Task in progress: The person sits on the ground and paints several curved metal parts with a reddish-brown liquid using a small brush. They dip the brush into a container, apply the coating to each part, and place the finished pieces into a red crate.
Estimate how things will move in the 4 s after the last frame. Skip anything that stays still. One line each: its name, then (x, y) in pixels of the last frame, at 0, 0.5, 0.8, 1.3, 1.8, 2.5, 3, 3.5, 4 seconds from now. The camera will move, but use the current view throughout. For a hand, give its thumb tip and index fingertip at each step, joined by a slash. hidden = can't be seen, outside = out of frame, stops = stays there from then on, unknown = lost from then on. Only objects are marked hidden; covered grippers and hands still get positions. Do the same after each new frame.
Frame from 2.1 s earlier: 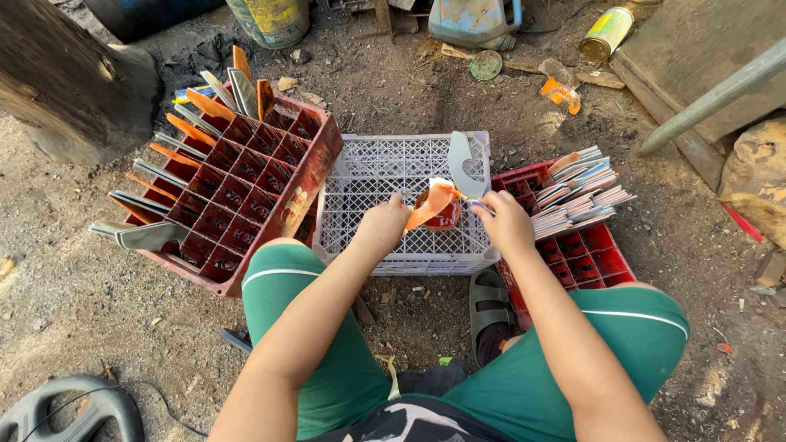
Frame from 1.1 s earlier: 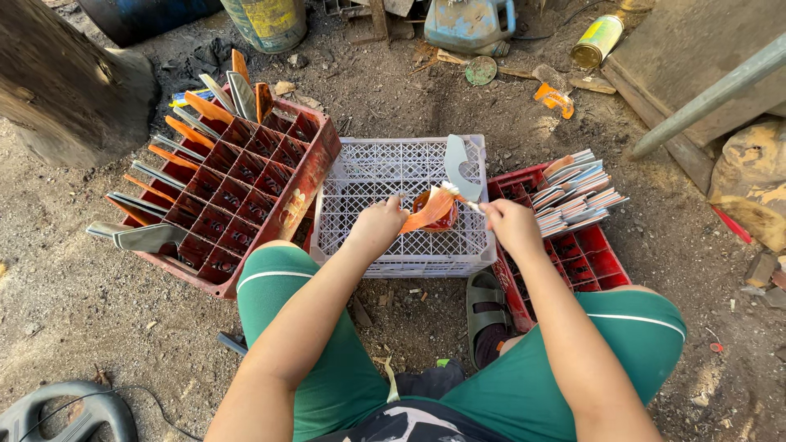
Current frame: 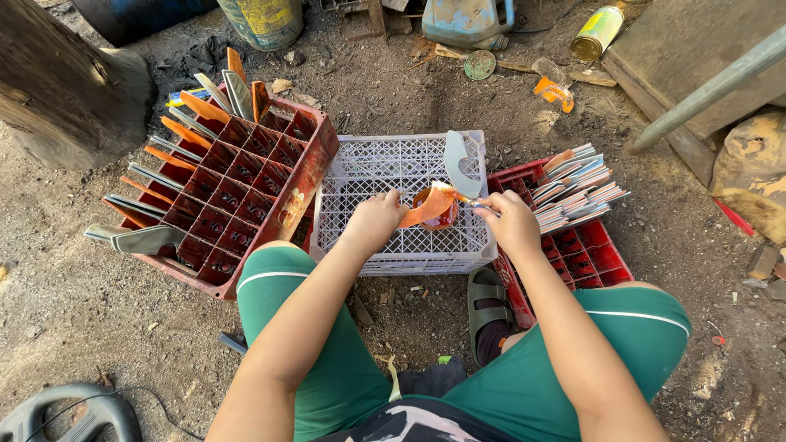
orange curved flat piece: (431, 206) (432, 215) (425, 207) (419, 196) (410, 196) (404, 214) (420, 223) stops
small blue-handled brush: (472, 203) (461, 205) (462, 205) (467, 198) (462, 204) (475, 186) (444, 217) (461, 209) (451, 214)
left hand: (389, 219)/(396, 212) (389, 222)/(394, 217) (390, 225)/(395, 217) (390, 226)/(394, 209) (410, 227)/(403, 208) (394, 216)/(415, 212) (408, 222)/(429, 220) (404, 225)/(424, 221) (406, 233)/(428, 226)
right hand: (474, 213)/(482, 208) (471, 217)/(477, 208) (470, 217)/(474, 208) (469, 211)/(477, 205) (468, 213)/(475, 207) (478, 197)/(475, 199) (454, 222)/(456, 217) stops

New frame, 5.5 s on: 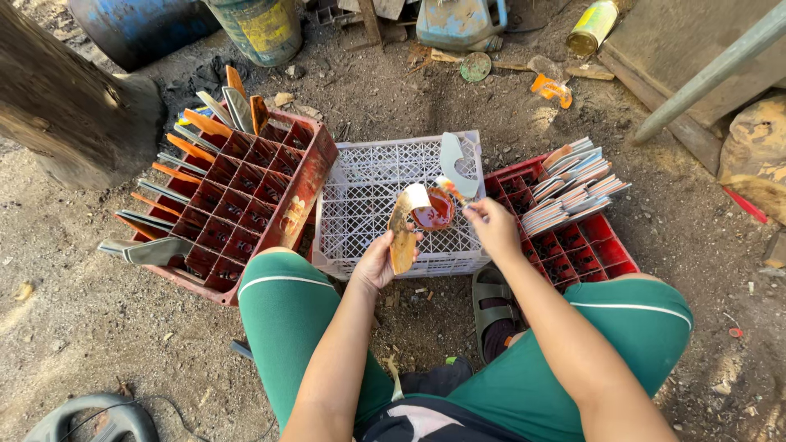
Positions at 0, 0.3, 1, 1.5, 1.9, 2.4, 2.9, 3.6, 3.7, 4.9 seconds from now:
orange curved flat piece: (402, 227) (399, 228) (406, 237) (404, 229) (401, 227) (401, 226) (392, 221) (136, 186) (108, 196) (96, 257)
small blue-handled brush: (463, 201) (448, 213) (454, 206) (471, 191) (463, 204) (434, 218) (458, 203) (442, 203) (442, 203) (423, 196)
left hand: (390, 229)/(410, 227) (387, 231)/(409, 229) (393, 234)/(417, 237) (391, 232)/(415, 233) (387, 228)/(409, 226) (389, 227)/(412, 226) (382, 224)/(407, 217) (162, 202)/(157, 188) (141, 211)/(131, 196) (152, 230)/(152, 249)
right hand: (464, 211)/(469, 207) (450, 223)/(455, 217) (461, 214)/(460, 211) (481, 194)/(481, 197) (460, 214)/(470, 212) (443, 226)/(448, 220) (459, 213)/(466, 209) (451, 204)/(456, 187) (451, 206)/(457, 189) (120, 243)/(117, 233)

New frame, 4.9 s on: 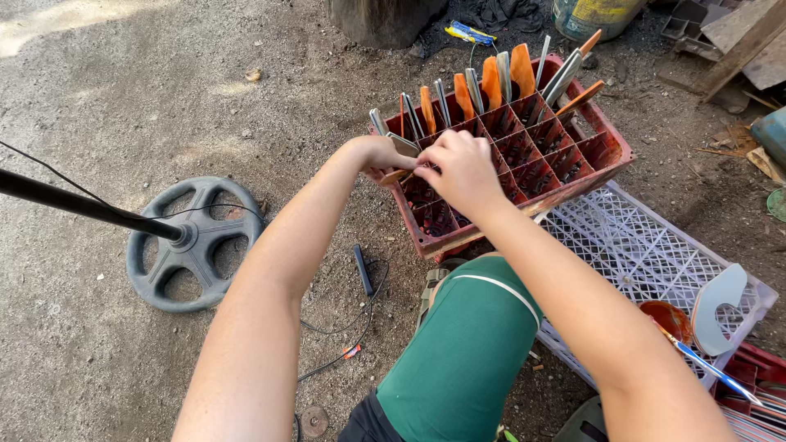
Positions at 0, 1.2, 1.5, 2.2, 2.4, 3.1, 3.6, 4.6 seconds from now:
orange curved flat piece: (397, 176) (391, 171) (400, 161) (400, 172) (402, 172) (413, 188) stops
pale grey curved flat piece: (712, 307) (712, 307) (712, 307) (712, 307) (712, 307) (712, 307) (694, 288) (580, 271)
left hand: (420, 166)/(399, 174) (376, 148)/(385, 166) (381, 169)/(381, 161) (393, 179)/(385, 161) (382, 178)/(371, 155) (426, 162)/(428, 129) (674, 287)/(688, 258) (581, 275)/(579, 278)
right hand: (416, 176)/(422, 166) (383, 164)/(401, 161) (395, 144)/(415, 146) (395, 159)/(411, 160) (398, 164)/(415, 162) (733, 227)/(742, 233) (669, 310)/(701, 318) (583, 285)/(577, 284)

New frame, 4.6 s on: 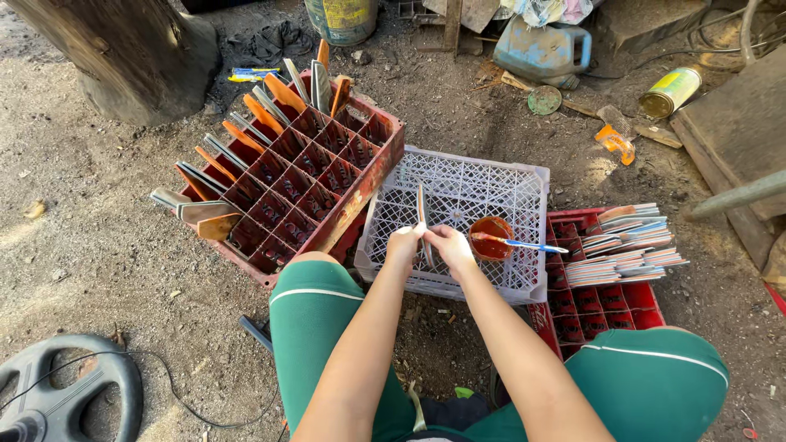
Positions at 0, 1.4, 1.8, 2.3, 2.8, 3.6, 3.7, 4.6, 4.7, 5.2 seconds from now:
small blue-handled brush: (518, 243) (518, 243) (518, 243) hidden hidden (502, 250) (501, 249) (507, 239) (514, 238) (539, 259)
pale grey curved flat piece: (422, 221) (437, 203) (512, 225) (537, 238) (529, 241) (487, 219) (487, 220) (486, 221) (484, 220) (474, 219)
orange curved flat piece: (420, 204) (436, 220) stops
left hand: (422, 224)/(424, 227) (436, 202)/(421, 180) (489, 249)/(498, 198) (504, 279)/(508, 242) (504, 285)/(504, 248) (468, 259)/(463, 231) (468, 260)/(463, 232) (465, 260)/(460, 236) (462, 259)/(457, 236) (454, 256)/(453, 231)
right hand: (424, 231)/(423, 233) (460, 259)/(470, 202) (541, 203)/(504, 198) (584, 201)/(545, 206) (558, 199)/(530, 205) (518, 259)/(522, 249) (517, 258)/(520, 249) (525, 249)/(524, 240) (535, 246)/(530, 238) (559, 271)/(559, 264)

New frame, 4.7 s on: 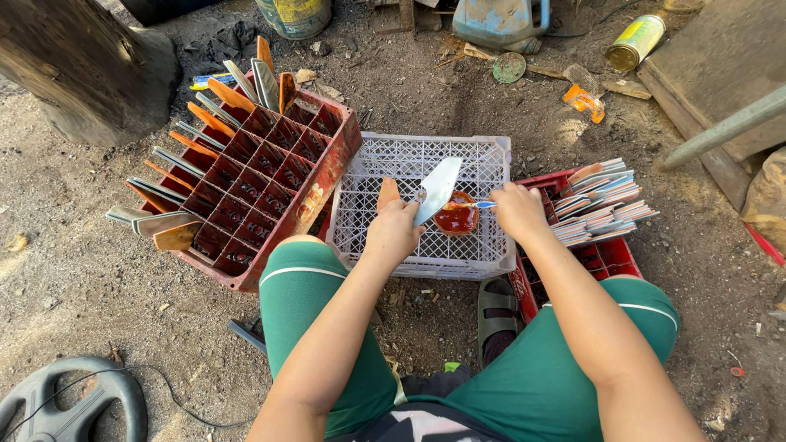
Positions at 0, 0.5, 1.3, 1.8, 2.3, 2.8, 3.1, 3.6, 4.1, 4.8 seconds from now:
small blue-handled brush: (479, 204) (501, 222) (526, 193) (496, 206) (496, 203) (486, 208) (491, 206) (507, 198) (475, 213) (485, 208)
pale grey curved flat piece: (437, 189) (429, 189) (428, 191) (427, 191) (433, 189) (446, 198) (448, 198) (444, 199) (454, 208) (450, 208)
right hand: (498, 209)/(492, 202) (517, 229)/(517, 222) (530, 215)/(533, 199) (511, 222)/(509, 211) (503, 221)/(502, 214) (490, 225)/(484, 214) (492, 227)/(487, 216) (512, 215)/(511, 201) (486, 228)/(483, 216) (494, 224)/(492, 214)

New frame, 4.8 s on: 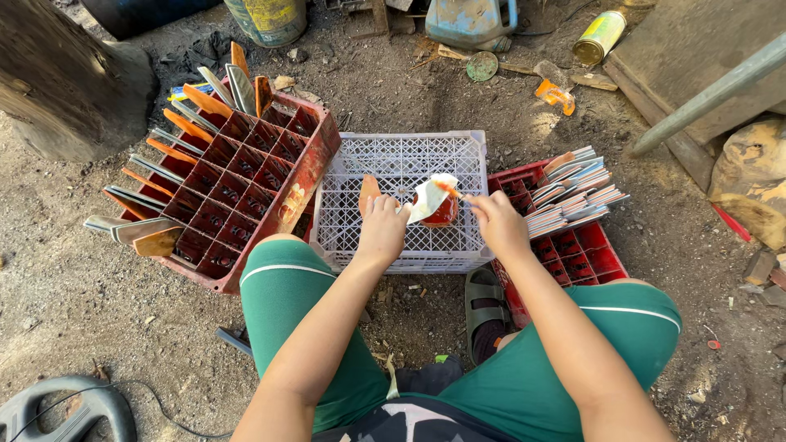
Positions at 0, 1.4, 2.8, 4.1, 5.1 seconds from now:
small blue-handled brush: (462, 196) (469, 198) (480, 186) (443, 212) (476, 191)
left hand: (395, 228)/(405, 211) (397, 222)/(402, 197) (401, 209)/(430, 207) (392, 203)/(418, 205) (394, 205)/(422, 204)
right hand: (472, 212)/(469, 203) (471, 211)/(471, 201) (475, 202)/(476, 192) (460, 220)/(460, 207) (487, 204)/(482, 196)

